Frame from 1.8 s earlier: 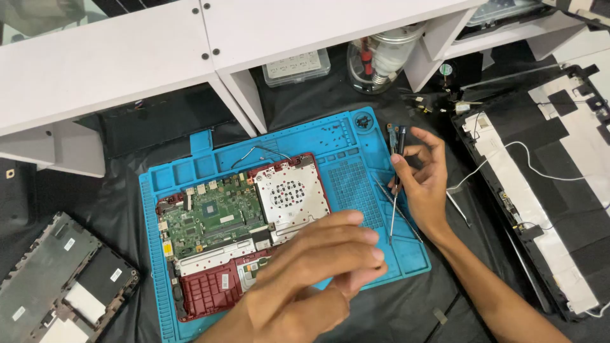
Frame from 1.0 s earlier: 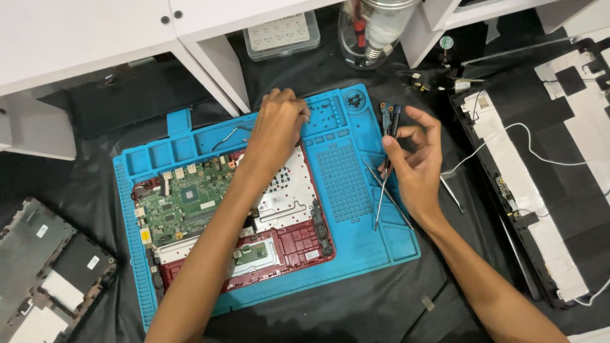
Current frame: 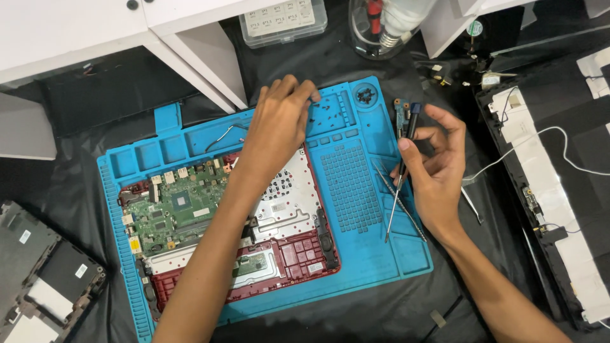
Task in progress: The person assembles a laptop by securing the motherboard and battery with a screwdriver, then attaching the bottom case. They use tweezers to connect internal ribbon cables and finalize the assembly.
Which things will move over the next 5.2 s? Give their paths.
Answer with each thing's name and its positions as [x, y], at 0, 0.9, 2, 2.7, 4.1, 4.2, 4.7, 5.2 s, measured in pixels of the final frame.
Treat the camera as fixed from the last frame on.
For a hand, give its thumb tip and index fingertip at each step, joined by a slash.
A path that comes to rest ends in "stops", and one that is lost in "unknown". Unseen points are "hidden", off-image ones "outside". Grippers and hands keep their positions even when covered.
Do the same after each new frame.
black screwdriver with blue cap: [401, 171] [402, 172] [402, 172] [504, 228] [315, 119] [315, 112] [317, 113] [308, 120]
tiny black screw: hidden hidden [327, 277] [297, 219] [272, 174] [275, 168] hidden hidden
left hand: [305, 105]/[313, 98] [331, 109]/[328, 102] [317, 274]/[321, 272] [227, 245]/[211, 226] [296, 203]/[283, 166] stops
right hand: [401, 143]/[428, 109] [401, 144]/[428, 111] [402, 146]/[429, 111] [581, 190]/outside [319, 117]/[342, 93] [319, 112]/[338, 88] [302, 118]/[327, 85] [305, 116]/[331, 86]

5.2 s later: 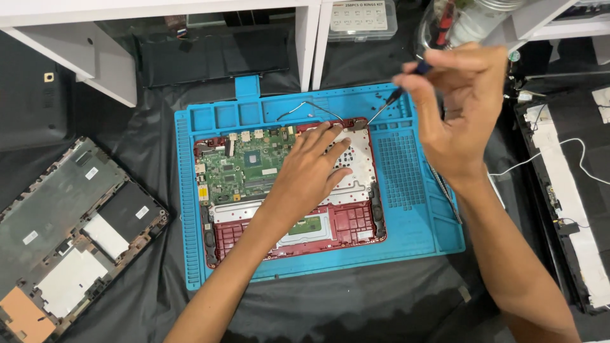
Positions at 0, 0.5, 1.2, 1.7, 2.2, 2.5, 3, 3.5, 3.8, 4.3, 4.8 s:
black screwdriver with blue cap: [398, 92] [405, 90] [397, 97] [390, 98] [436, 151] [418, 199] stops
left hand: [350, 172]/[346, 141] [349, 171]/[348, 143] [350, 170]/[350, 143] [349, 171]/[349, 142] [351, 172]/[351, 141] [357, 156]/[360, 138] [376, 102]/[387, 98] [376, 103]/[386, 101] [367, 114]/[377, 108] [371, 119]/[383, 108] [360, 104]/[373, 100]
right hand: [408, 83]/[441, 59] [414, 82]/[451, 55] [407, 86]/[441, 66] [395, 90]/[414, 73] [432, 110]/[449, 81] [408, 169]/[411, 143] [438, 160]/[435, 149] [452, 155]/[450, 144] [456, 151]/[454, 142] stops

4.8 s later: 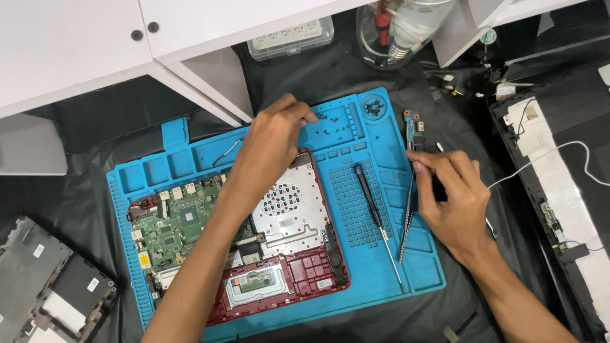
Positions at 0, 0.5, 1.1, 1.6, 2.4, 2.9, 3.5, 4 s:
black screwdriver with blue cap: [379, 226] [379, 226] [379, 226] [384, 226] hidden hidden [322, 237] outside
tiny black screw: hidden hidden hidden hidden [283, 262] [274, 248] [212, 238] [12, 283]
left hand: [300, 126]/[313, 119] [307, 137]/[315, 132] [302, 162]/[295, 156] [268, 250]/[268, 243] [243, 257]/[268, 261] [255, 241]/[275, 246] [130, 235]/[123, 222] [115, 236]/[89, 215]
right hand: [417, 163]/[412, 154] [417, 162]/[412, 154] [416, 170]/[410, 159] [370, 204]/[373, 174] unknown

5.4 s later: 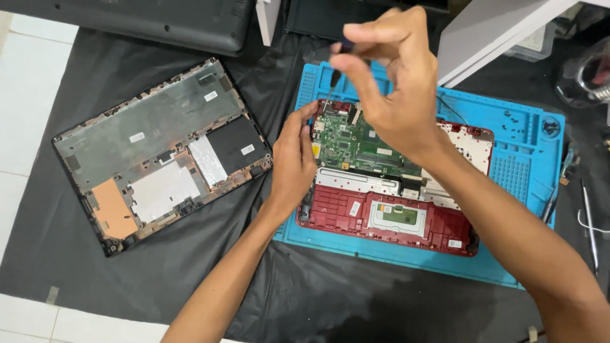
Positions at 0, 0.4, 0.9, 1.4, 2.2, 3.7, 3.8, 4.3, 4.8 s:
black screwdriver with blue cap: [336, 76] [338, 74] [342, 76] [352, 69] [447, 70] outside outside outside outside
left hand: [305, 127]/[313, 105] [306, 126]/[313, 105] [307, 126]/[314, 104] [308, 127]/[313, 103] [341, 153]/[327, 127] [539, 140]/[584, 131] [534, 118]/[569, 111] [503, 125]/[520, 127] [512, 125]/[517, 124]
right hand: [339, 62]/[358, 28] [339, 64]/[366, 28] [338, 67]/[370, 29] [360, 59]/[401, 25] [493, 57]/[549, 19] outside outside outside outside

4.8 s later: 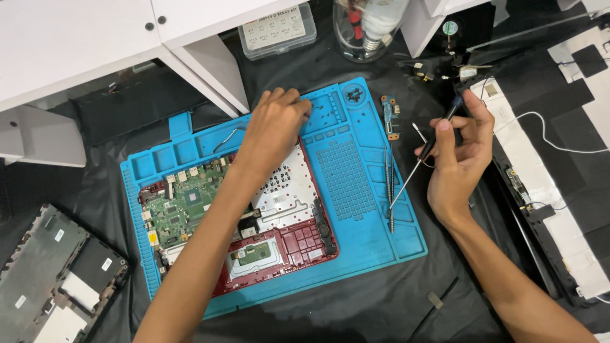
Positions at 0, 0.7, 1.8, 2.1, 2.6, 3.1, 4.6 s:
black screwdriver with blue cap: [425, 152] [402, 140] [391, 155] [388, 160] [387, 161] [383, 121] [20, 212]
tiny black screw: hidden hidden [308, 193] [310, 194] [309, 196] [312, 163] hidden
left hand: [300, 119]/[304, 114] [303, 181]/[295, 175] [302, 199]/[302, 192] [301, 198]/[305, 192] [303, 203]/[305, 196] [119, 223]/[116, 211] [121, 227]/[83, 206]
right hand: [440, 122]/[465, 95] [440, 136]/[443, 123] [426, 148]/[428, 133] [425, 150]/[428, 137] [423, 154]/[423, 142] [418, 114]/[429, 96] [6, 207]/outside

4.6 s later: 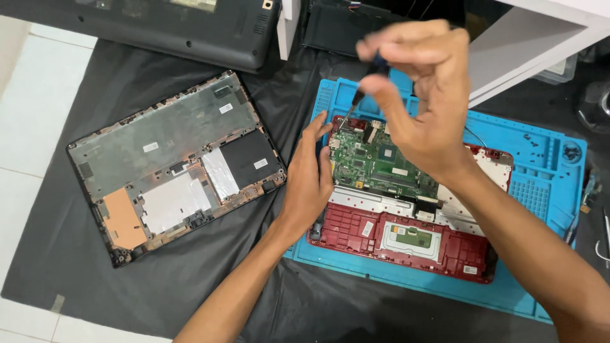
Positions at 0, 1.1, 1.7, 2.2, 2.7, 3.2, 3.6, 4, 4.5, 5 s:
black screwdriver with blue cap: [360, 95] [370, 95] [359, 85] [537, 206] [533, 233] stops
metal tweezers: [580, 257] [580, 257] [580, 257] [580, 257] [580, 257] outside [604, 226] [464, 202] [373, 197] [374, 196]
left hand: [325, 150]/[322, 113] [325, 146]/[327, 113] [325, 148]/[328, 115] [335, 149]/[340, 123] [394, 205]/[414, 191] [516, 323]/[546, 309] [428, 254]/[438, 248] [336, 194]/[346, 179] [330, 192]/[337, 176] [337, 196]/[336, 185]
right hand: [363, 85]/[400, 50] [370, 73]/[400, 44] [349, 85]/[375, 45] [530, 174]/[548, 153] outside [602, 257]/outside [600, 234]/[604, 211] [471, 219]/[471, 195] [408, 223]/[382, 199] [398, 218]/[376, 194]

